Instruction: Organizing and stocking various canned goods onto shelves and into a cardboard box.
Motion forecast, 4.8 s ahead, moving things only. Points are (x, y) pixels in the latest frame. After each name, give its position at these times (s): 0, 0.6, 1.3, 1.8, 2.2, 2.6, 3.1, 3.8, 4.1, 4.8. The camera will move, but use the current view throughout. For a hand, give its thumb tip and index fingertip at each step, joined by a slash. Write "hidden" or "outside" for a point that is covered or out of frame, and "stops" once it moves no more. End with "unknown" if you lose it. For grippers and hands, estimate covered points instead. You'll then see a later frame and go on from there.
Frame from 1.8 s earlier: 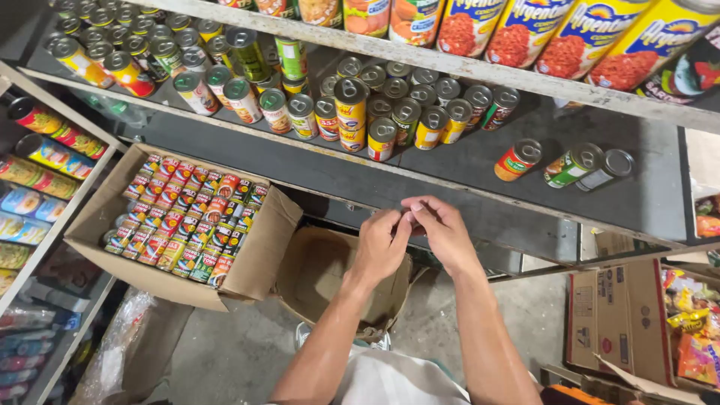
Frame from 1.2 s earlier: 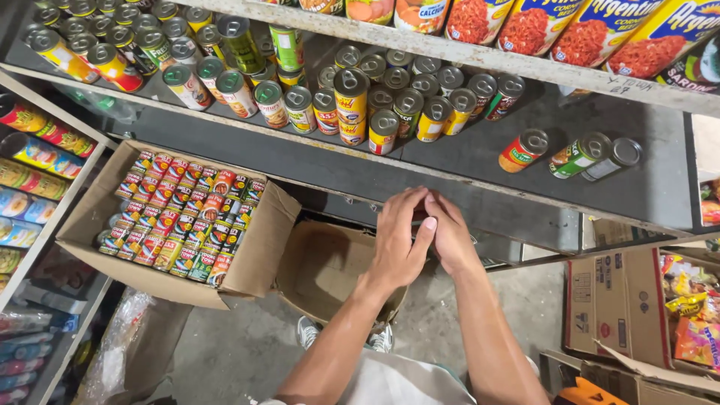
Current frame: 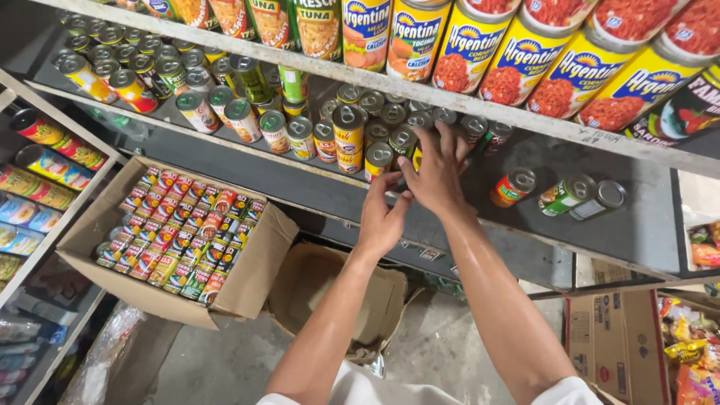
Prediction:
green tuna can: (402, 144) (405, 146) (438, 161) (494, 177) (557, 202) (538, 199) (540, 199) stops
left hand: (407, 196)/(400, 175) (399, 195)/(376, 153) (398, 208)/(371, 152) (398, 210)/(374, 154) (400, 211)/(373, 155) (402, 211)/(374, 154) (483, 157)/(481, 117) (491, 144)/(498, 100) (490, 138)/(496, 102) (501, 165)/(523, 128)
right hand: (402, 162)/(415, 129) (401, 161)/(414, 127) (454, 165)/(464, 134) (483, 187)/(505, 147) (541, 200)/(573, 178) (528, 199)/(551, 185) (498, 154)/(516, 116) (501, 145)/(519, 97) (499, 140)/(514, 99) (528, 180)/(551, 139)

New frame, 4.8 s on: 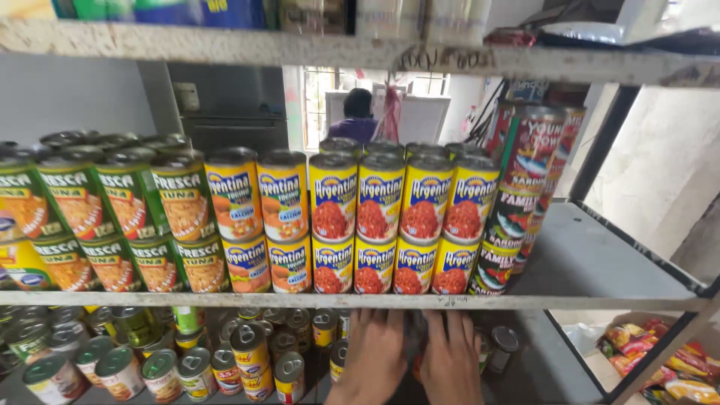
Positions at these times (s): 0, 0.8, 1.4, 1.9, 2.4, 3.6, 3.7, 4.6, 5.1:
left hand: (400, 338)/(402, 301) outside/(259, 387) outside outside outside outside outside outside outside
right hand: (431, 345)/(430, 303) outside/(328, 366) outside outside outside outside outside outside outside

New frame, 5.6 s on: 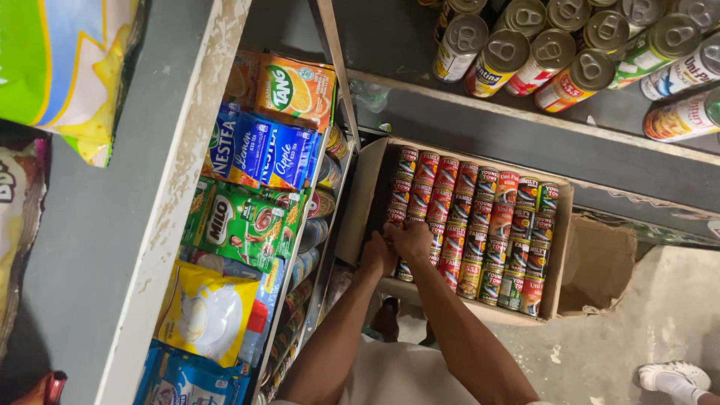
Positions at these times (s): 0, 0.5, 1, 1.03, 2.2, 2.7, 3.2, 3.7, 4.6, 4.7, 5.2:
left hand: (397, 243)/(380, 241) (395, 249)/(383, 240) (395, 232)/(377, 204) (396, 226)/(378, 203) (390, 266)/(381, 253) (419, 269)/(424, 234) (411, 285)/(430, 235) (431, 301)/(432, 242) (416, 263)/(402, 226) (416, 265)/(402, 227) (420, 267)/(407, 233)
right hand: (387, 227)/(396, 231) (386, 231)/(401, 234) (409, 240)/(415, 227) (409, 240)/(414, 225) (413, 259)/(417, 227) (422, 263)/(433, 238) (455, 298)/(458, 253) (450, 302)/(458, 255) (476, 268)/(506, 246) (475, 269)/(506, 247) (480, 274)/(510, 250)

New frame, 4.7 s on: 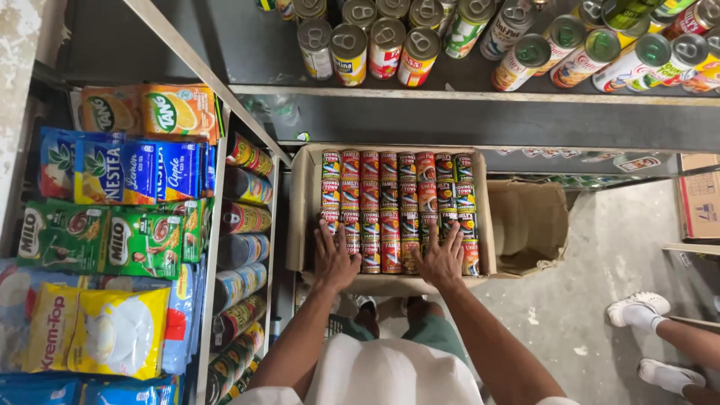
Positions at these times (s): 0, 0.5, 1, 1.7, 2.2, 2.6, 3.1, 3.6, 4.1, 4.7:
left hand: (359, 256)/(338, 223) (362, 256)/(342, 227) (478, 282)/(453, 253) (539, 262)/(530, 244) (606, 255)/(597, 261) outside (665, 236)/(647, 220) (701, 249)/(678, 265) outside outside
right hand: (412, 245)/(434, 219) (417, 249)/(438, 220) (497, 278)/(503, 243) (592, 245)/(551, 253) (702, 239)/(656, 228) outside outside outside outside outside

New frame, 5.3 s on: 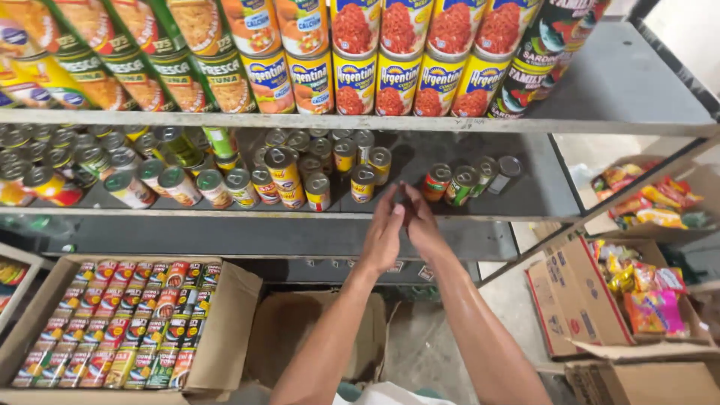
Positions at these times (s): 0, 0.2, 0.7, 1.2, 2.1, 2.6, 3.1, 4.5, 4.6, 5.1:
yellow San Marino can: (379, 165) (379, 165) (379, 165) (380, 162) (393, 176) (387, 201) (242, 289) outside outside outside
left hand: (398, 207)/(393, 187) (402, 195)/(398, 174) (393, 195)/(394, 181) (396, 185)/(382, 174) (410, 208)/(389, 182) (365, 222)/(366, 192) (258, 313)/(241, 276) outside outside outside
right hand: (399, 209)/(402, 187) (400, 195)/(402, 173) (398, 186)/(401, 170) (392, 163)/(396, 147) (389, 181)/(399, 157) (393, 203)/(397, 179) (274, 262)/(252, 251) outside outside outside

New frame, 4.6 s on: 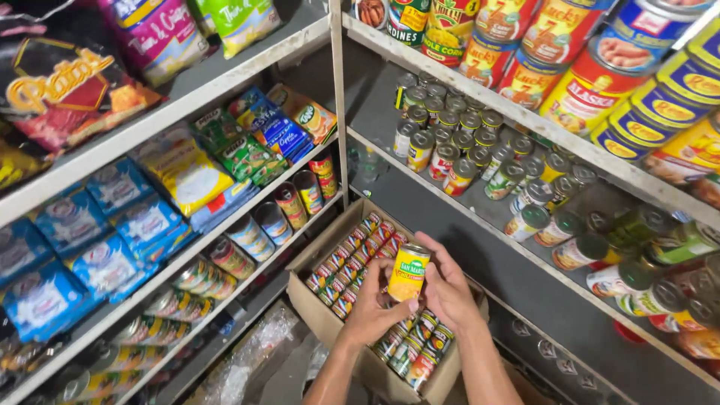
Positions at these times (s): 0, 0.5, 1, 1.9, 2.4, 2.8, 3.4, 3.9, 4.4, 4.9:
yellow San Marino can: (408, 272) (390, 233) (399, 232) (414, 229) (398, 193) (401, 181) (386, 187) (372, 199) (345, 206) (326, 248)
red and white Family can: (442, 161) (442, 161) (442, 161) (442, 161) (442, 161) (442, 156) (440, 157) (408, 202) (378, 203) (357, 239)
left hand: (415, 303)/(399, 267) (389, 268)/(386, 237) (401, 270)/(405, 238) (429, 258)/(423, 231) (414, 218)/(409, 200) (414, 208)/(410, 188) (399, 212)/(393, 194) (395, 223)/(386, 198) (367, 229)/(360, 207) (330, 276)/(337, 240)
right hand: (430, 265)/(418, 234) (406, 239)/(406, 225) (410, 240)/(419, 225) (427, 236)/(432, 223) (436, 174)/(460, 153) (430, 164)/(458, 145) (426, 159)/(458, 145) (400, 188)/(418, 184) (366, 210)/(378, 198) (348, 246)/(353, 248)

